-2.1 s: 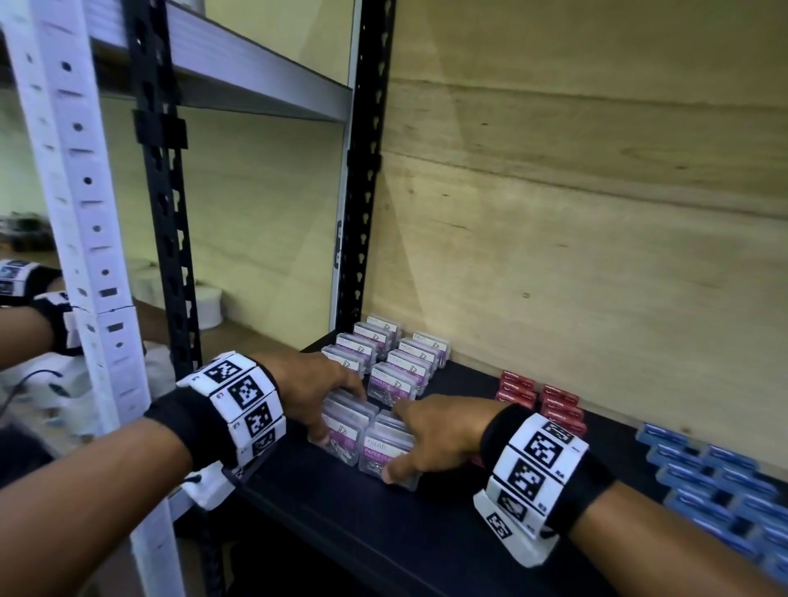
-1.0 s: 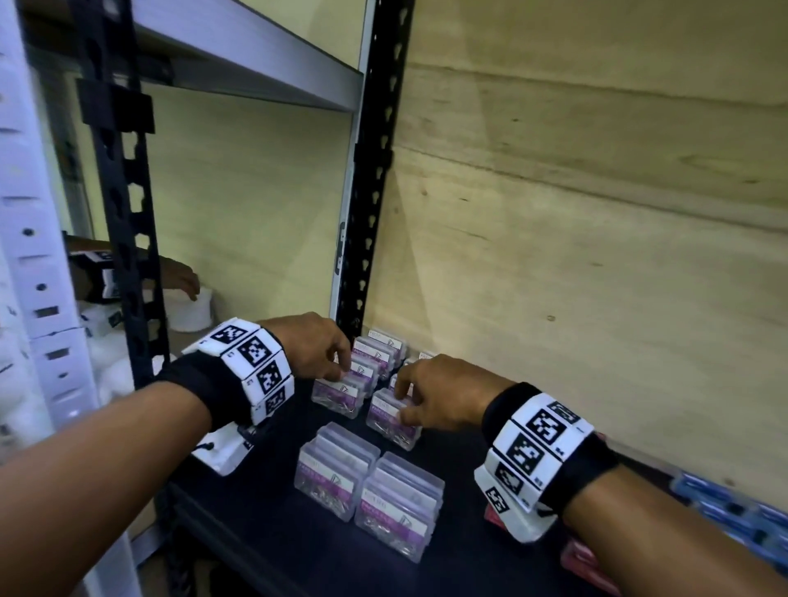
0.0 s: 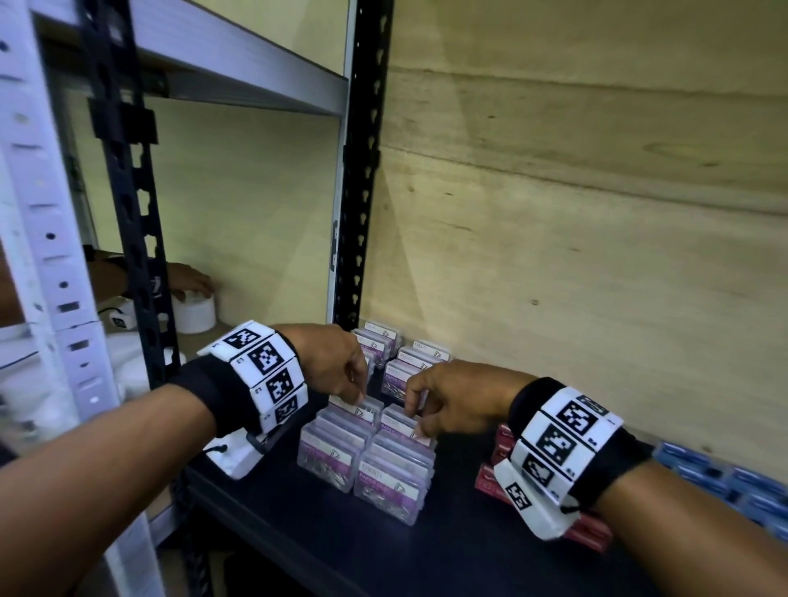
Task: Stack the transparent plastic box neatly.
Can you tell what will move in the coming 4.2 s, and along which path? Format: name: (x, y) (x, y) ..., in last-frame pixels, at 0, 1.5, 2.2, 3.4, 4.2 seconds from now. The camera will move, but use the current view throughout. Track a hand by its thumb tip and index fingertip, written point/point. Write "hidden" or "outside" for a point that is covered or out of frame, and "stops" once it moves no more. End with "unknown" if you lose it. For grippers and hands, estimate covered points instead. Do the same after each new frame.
transparent plastic box: (367, 358) (352, 365) (362, 385) (372, 403) (366, 401)
transparent plastic box: (399, 379) (405, 382) (409, 402) (421, 421) (422, 424)
left hand: (365, 401)/(367, 397) (359, 346)/(360, 344) (374, 368)/(375, 369) (374, 400)/(380, 397) (373, 383)/(371, 381)
right hand: (411, 434)/(406, 419) (417, 381)/(415, 368) (423, 404)/(420, 390) (436, 437)/(431, 422) (430, 412)/(431, 407)

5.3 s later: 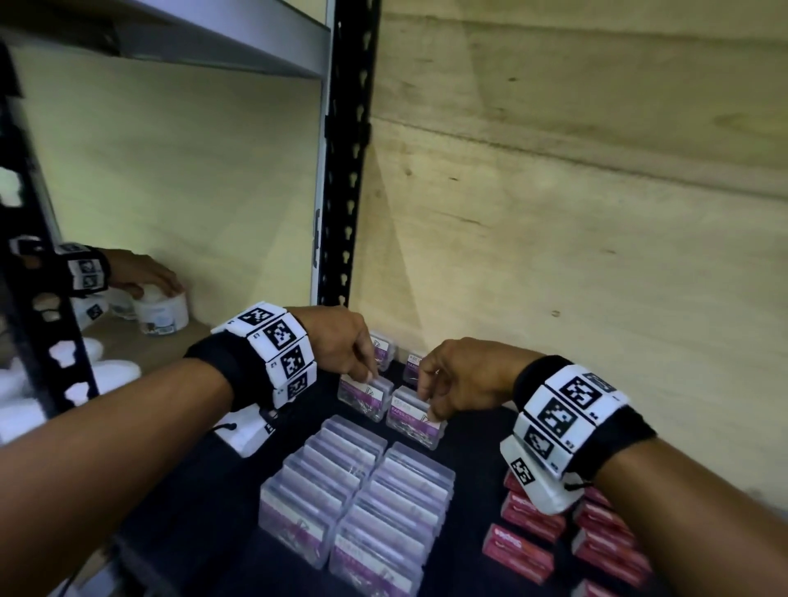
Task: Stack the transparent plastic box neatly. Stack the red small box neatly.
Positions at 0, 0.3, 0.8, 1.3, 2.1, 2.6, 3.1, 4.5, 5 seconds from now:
transparent plastic box: (364, 395) (365, 415) (366, 427) (369, 423) stops
transparent plastic box: (415, 416) (422, 440) (430, 456) (428, 453) stops
transparent plastic box: (382, 351) (382, 351) (382, 351) (382, 351) (372, 348) (380, 369) (382, 404) hidden hidden
transparent plastic box: (412, 368) (412, 368) (412, 368) (412, 368) (426, 371) (428, 387) (434, 425) hidden hidden
red staples box: (593, 591) (593, 591) (593, 591) (593, 591) (593, 591) (593, 591) (593, 591) (593, 591) outside
left hand: (373, 378)/(378, 377) (374, 401)/(378, 401) (371, 425)/(379, 421) (374, 419)/(375, 415) (370, 337)/(381, 328) (385, 355)/(395, 351) (387, 390)/(396, 390) (522, 536)/(517, 501) (509, 547)/(521, 534)
right hand: (427, 417)/(421, 403) (435, 447)/(426, 432) (442, 472)/(431, 455) (442, 471)/(430, 452) (437, 371)/(432, 353) (439, 388)/(434, 374) (445, 431)/(436, 416) (616, 586)/(610, 557) outside

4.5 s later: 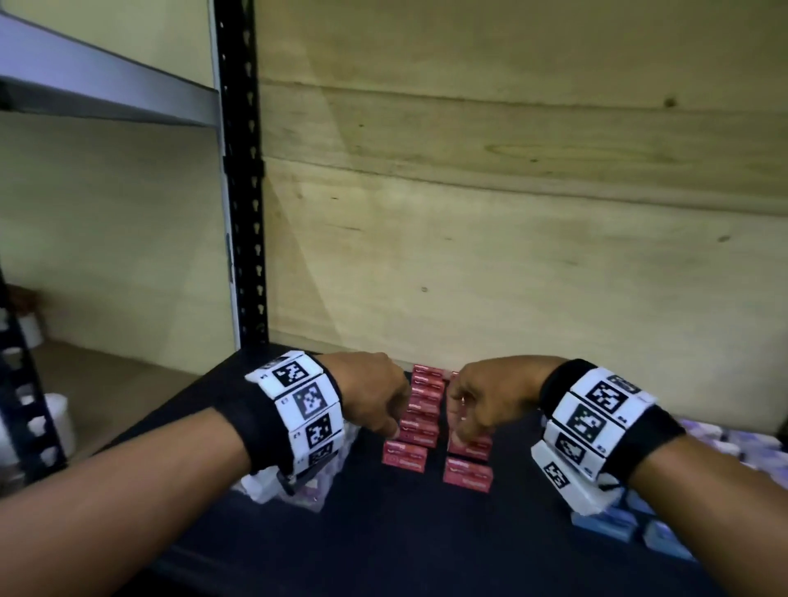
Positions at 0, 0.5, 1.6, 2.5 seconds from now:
red staples box: (404, 457) (409, 457) (403, 526) (407, 531)
red staples box: (468, 474) (475, 482) (464, 544) (460, 542)
left hand: (399, 433)/(398, 416) (394, 445)/(403, 438) (393, 523)/(412, 504) (396, 527)/(414, 506)
right hand: (457, 446)/(457, 434) (492, 484)/(488, 478) (477, 557)/(466, 533) (476, 555)/(465, 529)

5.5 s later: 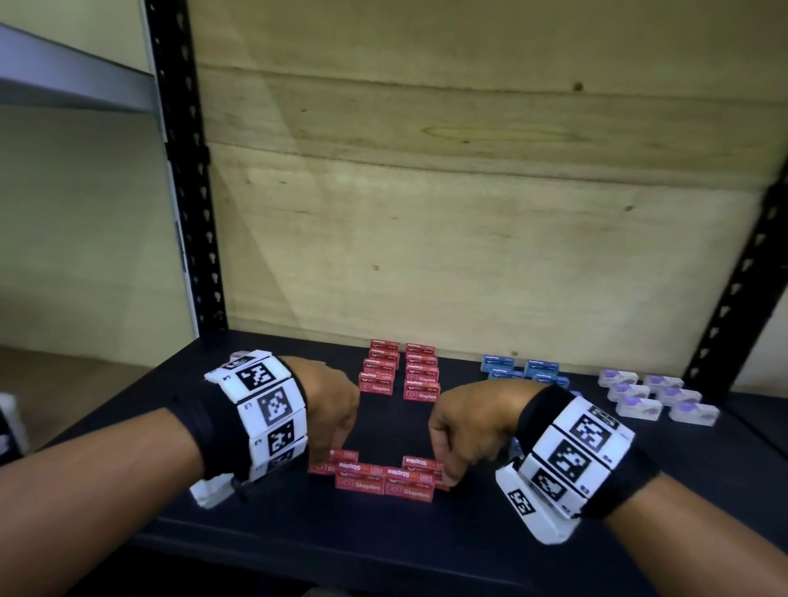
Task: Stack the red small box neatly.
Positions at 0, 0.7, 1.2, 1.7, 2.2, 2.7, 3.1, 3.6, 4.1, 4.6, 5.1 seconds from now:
red staples box: (334, 462) (352, 463) (370, 466) (370, 464) (362, 462) stops
red staples box: (424, 468) (415, 467) (406, 469) (403, 467) (411, 469) stops
red staples box: (376, 384) (376, 384) (376, 384) (376, 384) (376, 384) (376, 384) (379, 382) (370, 421) (350, 450) (358, 450) (364, 452)
red staples box: (421, 390) (421, 390) (421, 390) (421, 390) (421, 390) (421, 390) (422, 389) (419, 424) (420, 454) (421, 459) (413, 458)
left hand: (331, 443)/(337, 433) (351, 493)/(355, 461) (366, 495)/(371, 464) (367, 495)/(370, 466) (381, 405)/(373, 387) (365, 369)/(367, 365) (364, 368)/(370, 362) (363, 413)/(367, 406) (329, 447)/(344, 443) (337, 439)/(360, 443) (349, 439)/(368, 447)
right hand: (447, 478)/(446, 469) (419, 513)/(409, 470) (410, 505)/(403, 474) (411, 507)/(402, 476) (413, 410)/(418, 394) (436, 386)/(436, 379) (440, 384)/(438, 382) (434, 427)/(435, 424) (435, 462)/(430, 455) (445, 463)/(428, 459) (437, 463)/(421, 459)

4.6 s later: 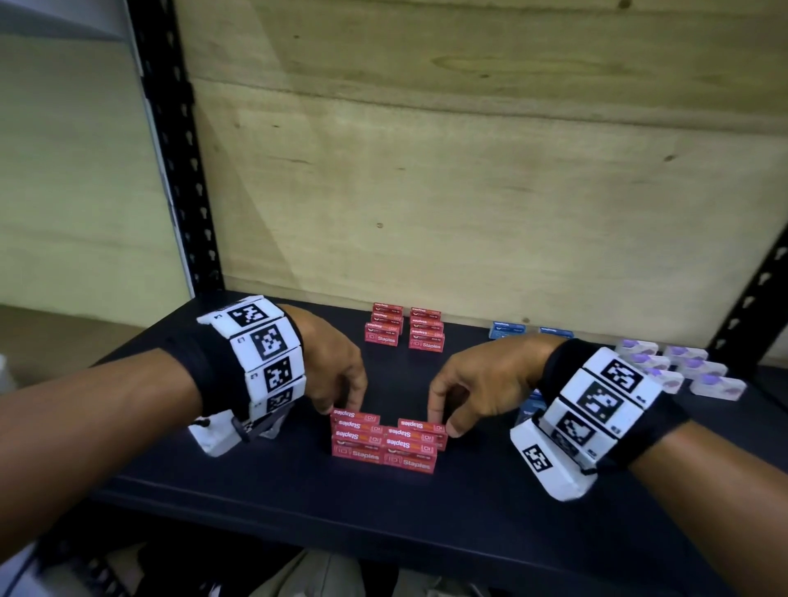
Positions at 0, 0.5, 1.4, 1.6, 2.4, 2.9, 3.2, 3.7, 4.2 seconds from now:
red staples box: (382, 334) (382, 334) (382, 334) (382, 334) (369, 353) (356, 401) (355, 410) (360, 410) (366, 410)
red staples box: (426, 341) (426, 341) (426, 341) (426, 341) (422, 353) (423, 408) (425, 417) (424, 420) (414, 417)
left hand: (334, 407)/(358, 411) (346, 407)/(366, 415) (383, 317)/(391, 314) (372, 321)/(382, 317) (355, 342)/(362, 339) (340, 394)/(348, 389) (330, 408)/(344, 403) (342, 399)/(363, 406) (349, 403)/(366, 410)
right hand: (448, 435)/(430, 430) (440, 434)/(422, 429) (434, 327)/(437, 319) (435, 335)/(441, 326) (437, 357)/(445, 350) (440, 413)/(440, 406) (443, 430)/(443, 422) (448, 425)/(429, 420) (436, 424)/(417, 420)

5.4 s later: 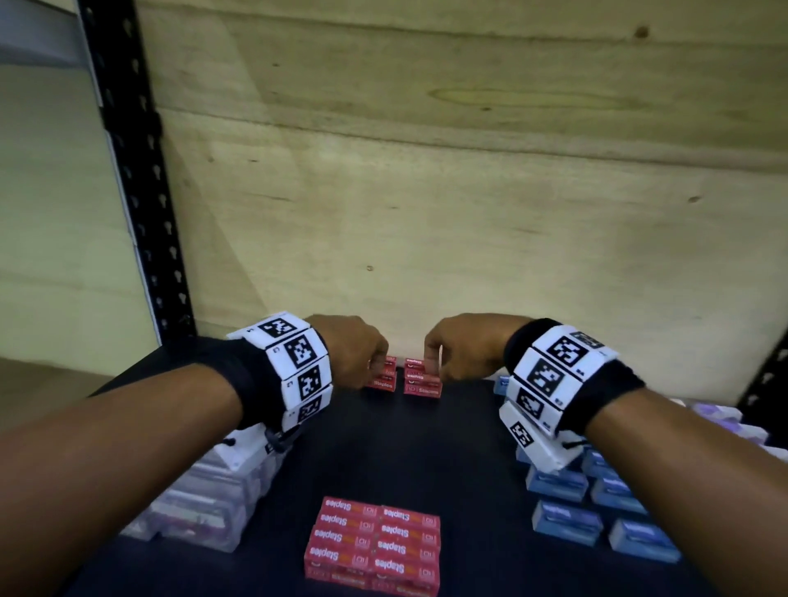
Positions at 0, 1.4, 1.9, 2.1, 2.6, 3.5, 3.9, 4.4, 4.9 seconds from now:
red staples box: (382, 380) (352, 463) (346, 491) (348, 492) (350, 494) stops
red staples box: (422, 385) (424, 467) (423, 500) (422, 502) (420, 503) (411, 503) stops
left hand: (370, 372)/(379, 371) (332, 452)/(336, 446) (323, 494)/(330, 482) (324, 486)/(343, 486) (333, 491)/(352, 490) (336, 498)/(359, 497) (328, 505)/(359, 495) (321, 501)/(360, 493) (363, 414)/(368, 408)
right hand: (435, 371)/(432, 370) (441, 461)/(439, 457) (440, 509)/(439, 513) (441, 518)/(435, 513) (444, 511)/(428, 509) (439, 527)/(418, 511) (435, 530)/(418, 513) (443, 534)/(415, 508) (439, 432)/(428, 418)

